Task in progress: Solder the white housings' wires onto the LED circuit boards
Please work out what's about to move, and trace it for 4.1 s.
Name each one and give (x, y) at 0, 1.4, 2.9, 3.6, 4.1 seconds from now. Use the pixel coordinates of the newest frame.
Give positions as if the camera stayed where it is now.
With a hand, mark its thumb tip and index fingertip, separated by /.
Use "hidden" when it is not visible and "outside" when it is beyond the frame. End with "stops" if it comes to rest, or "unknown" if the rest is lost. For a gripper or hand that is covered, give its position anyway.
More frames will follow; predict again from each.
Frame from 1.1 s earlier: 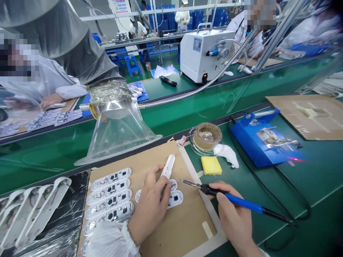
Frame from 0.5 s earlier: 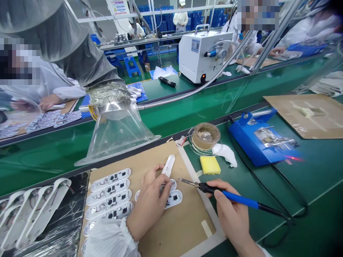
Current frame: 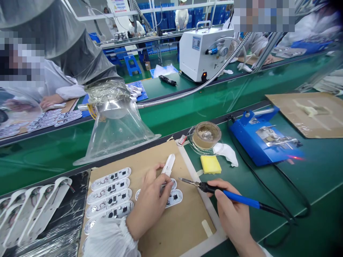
blue soldering iron: (229, 195) (224, 203) (221, 199) stops
right hand: (215, 189)/(209, 185) (208, 198)/(202, 195) (204, 193)/(199, 191) stops

